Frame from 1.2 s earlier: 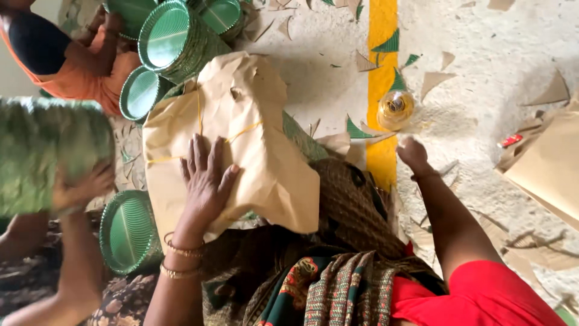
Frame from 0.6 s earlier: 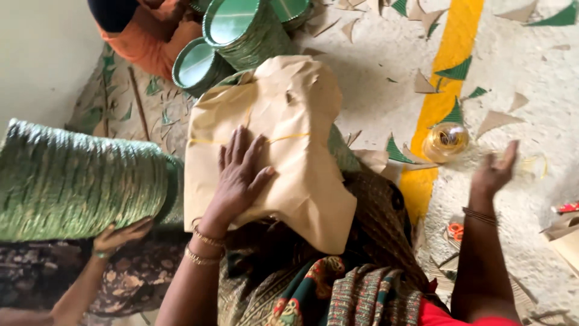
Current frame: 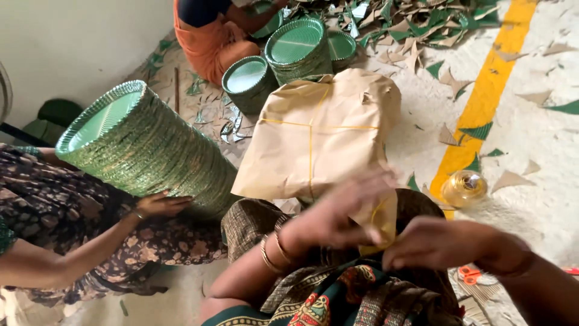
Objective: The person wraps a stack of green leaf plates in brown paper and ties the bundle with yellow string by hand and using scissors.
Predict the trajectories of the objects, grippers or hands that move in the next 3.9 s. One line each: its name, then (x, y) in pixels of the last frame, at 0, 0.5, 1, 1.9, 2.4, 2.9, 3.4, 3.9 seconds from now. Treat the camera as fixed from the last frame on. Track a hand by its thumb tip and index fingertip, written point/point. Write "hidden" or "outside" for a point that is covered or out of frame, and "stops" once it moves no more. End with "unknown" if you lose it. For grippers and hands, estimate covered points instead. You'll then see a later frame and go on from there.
length of yellow string: (377, 222) (359, 165) (293, 91) (283, 83) (298, 124) (312, 163) (325, 200) (347, 201)
left hand: (375, 225)/(378, 166) (275, 214)/(287, 204) (267, 83)/(266, 89) (264, 80)/(266, 91) (277, 143)/(268, 140) (298, 193)/(295, 188) (324, 194)/(330, 196) (343, 196)/(345, 201)
right hand: (408, 254)/(391, 253) (405, 155)/(393, 149) (310, 77)/(316, 75) (356, 59)/(352, 66) (373, 99)/(370, 104) (347, 181)/(348, 184) (345, 205)/(347, 205) (355, 223)/(359, 225)

